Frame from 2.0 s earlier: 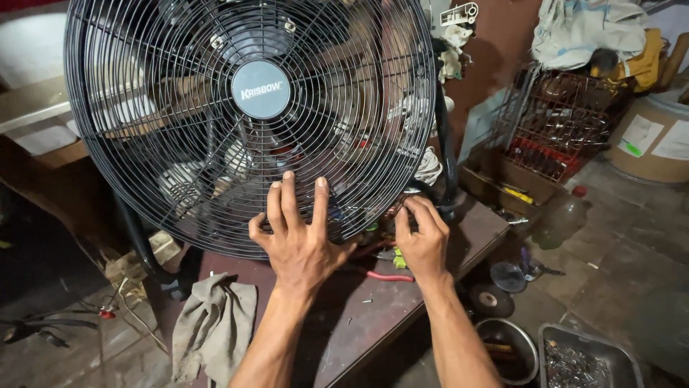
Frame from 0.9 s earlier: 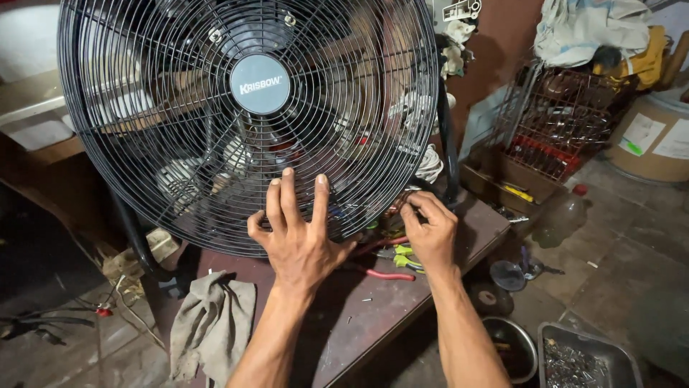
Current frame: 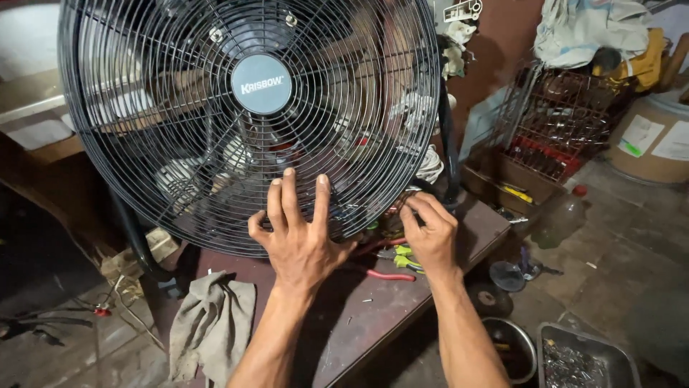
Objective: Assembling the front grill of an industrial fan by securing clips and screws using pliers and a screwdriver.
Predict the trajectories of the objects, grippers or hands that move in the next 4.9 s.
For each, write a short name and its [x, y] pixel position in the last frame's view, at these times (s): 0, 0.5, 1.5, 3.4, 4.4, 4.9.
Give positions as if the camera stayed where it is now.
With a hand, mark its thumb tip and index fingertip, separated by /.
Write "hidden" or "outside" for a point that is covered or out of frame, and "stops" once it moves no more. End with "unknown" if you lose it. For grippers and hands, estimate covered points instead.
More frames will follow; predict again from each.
screwdriver with bare metal shaft and red handle: hidden hidden hidden outside [437, 226] [436, 224]
right hand: [405, 203]/[401, 205] [402, 202]/[403, 205] [403, 203]/[403, 205] outside [444, 245]/[436, 228] [443, 242]/[434, 226]

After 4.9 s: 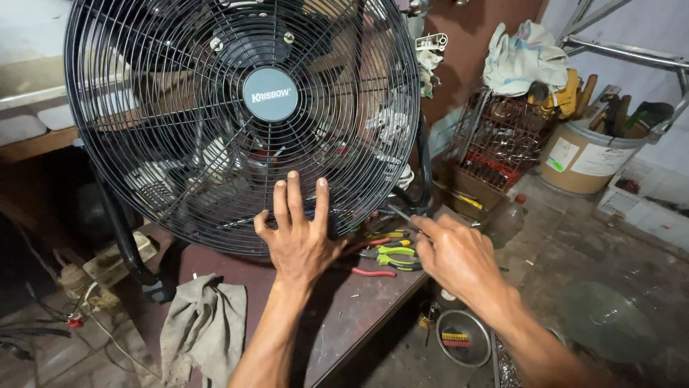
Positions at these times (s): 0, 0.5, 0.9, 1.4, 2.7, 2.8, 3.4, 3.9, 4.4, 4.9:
black Krisbow industrial fan with wire grill: [269, 95] [268, 95] [266, 96] [268, 96] [269, 95] [270, 95] [272, 99] [271, 100] [273, 103] [276, 114]
screwdriver with bare metal shaft and red handle: [416, 223] [412, 216] [409, 212] [410, 207] [407, 205] [406, 203] [403, 206] [406, 207] [406, 212] [410, 223]
left hand: [347, 221]/[322, 180] [342, 220]/[319, 179] [339, 221]/[319, 179] [334, 223]/[319, 179] [339, 228]/[320, 178] [337, 229]/[321, 179] [336, 227]/[321, 180] [333, 223]/[321, 181] [336, 222]/[321, 184] [321, 225]/[327, 195]
right hand: [422, 238]/[413, 225] [412, 228]/[419, 214] [409, 222]/[419, 221] [416, 221]/[427, 220] [414, 215]/[421, 198] [411, 212]/[428, 212] [410, 214]/[430, 219] [413, 214]/[429, 218] [417, 217]/[428, 218] [413, 234]/[411, 229]

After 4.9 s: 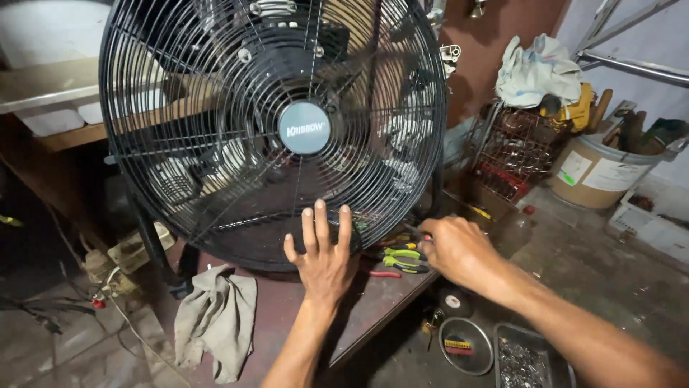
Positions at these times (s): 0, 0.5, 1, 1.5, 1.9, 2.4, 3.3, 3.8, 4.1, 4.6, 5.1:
black Krisbow industrial fan with wire grill: [304, 128] [311, 132] [311, 137] [312, 143] [318, 142] [308, 135] [322, 151] [310, 134] [317, 132] [321, 139] [319, 138]
screwdriver with bare metal shaft and red handle: [425, 236] [443, 243] [439, 245] [436, 259] [439, 252] [495, 241] outside hidden hidden hidden hidden
left hand: [340, 233]/[347, 206] [397, 272]/[354, 250] [363, 239]/[360, 224] [374, 245]/[359, 220] [375, 247]/[371, 220] [366, 235]/[359, 212] [380, 248]/[379, 222] [366, 238]/[368, 213] [372, 239]/[374, 214] [377, 247]/[380, 219] [377, 249]/[380, 218]
right hand: [427, 247]/[425, 242] [435, 253]/[434, 242] [430, 260]/[431, 256] [426, 247]/[426, 258] [434, 266]/[433, 264] [458, 259]/[452, 252] outside unknown

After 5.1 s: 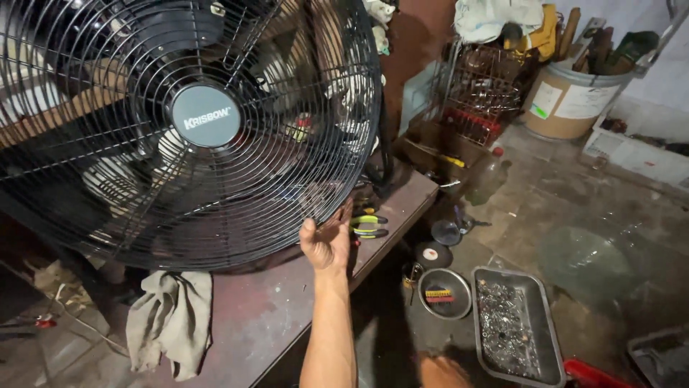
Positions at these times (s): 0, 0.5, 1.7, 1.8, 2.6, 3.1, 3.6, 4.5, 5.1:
screwdriver with red insulated shaft: [419, 347] [416, 322] [384, 229] [384, 229] [368, 215] [367, 214] [365, 211] [367, 213] [371, 211]
right hand: [435, 374]/[432, 370] [435, 344]/[433, 322] [384, 237]/[382, 220] [384, 238]/[384, 220] [368, 224]/[371, 220] [369, 218]/[369, 231] [375, 228]/[377, 218] [373, 233]/[377, 227] [383, 223]/[384, 216]

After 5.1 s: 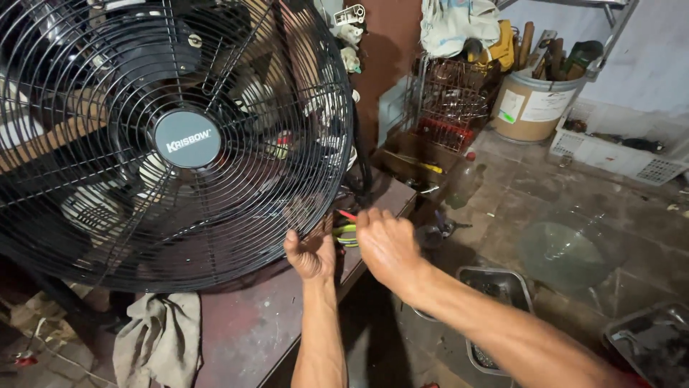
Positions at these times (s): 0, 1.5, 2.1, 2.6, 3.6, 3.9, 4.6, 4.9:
right hand: [366, 230]/[367, 223] [356, 229]/[354, 238] [350, 234]/[349, 216] [356, 219]/[367, 233] [361, 236]/[362, 223] [354, 234]/[361, 210] [352, 236]/[358, 227] [353, 236]/[355, 224]

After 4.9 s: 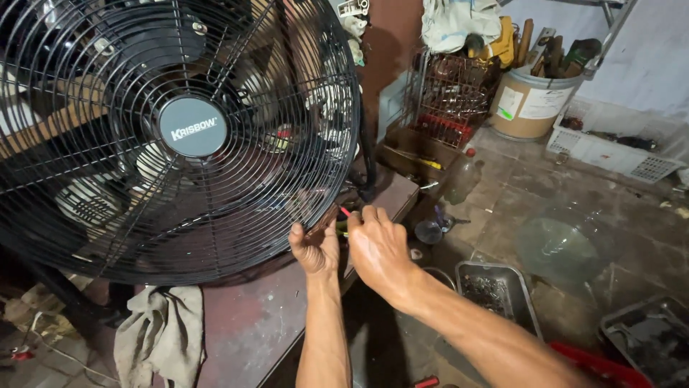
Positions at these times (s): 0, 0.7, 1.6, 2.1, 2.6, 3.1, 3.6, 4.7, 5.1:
screwdriver with red insulated shaft: [349, 214] [347, 216] [347, 218] [344, 220] [358, 225] [350, 217] [350, 233] [354, 217] [350, 219]
right hand: [356, 230]/[357, 219] [355, 233]/[356, 219] [353, 236]/[355, 230] [343, 236]/[350, 236] [352, 243]/[365, 228] [352, 222]/[357, 240] [347, 215]/[343, 234] [356, 226]/[360, 226] [342, 228]/[352, 243]

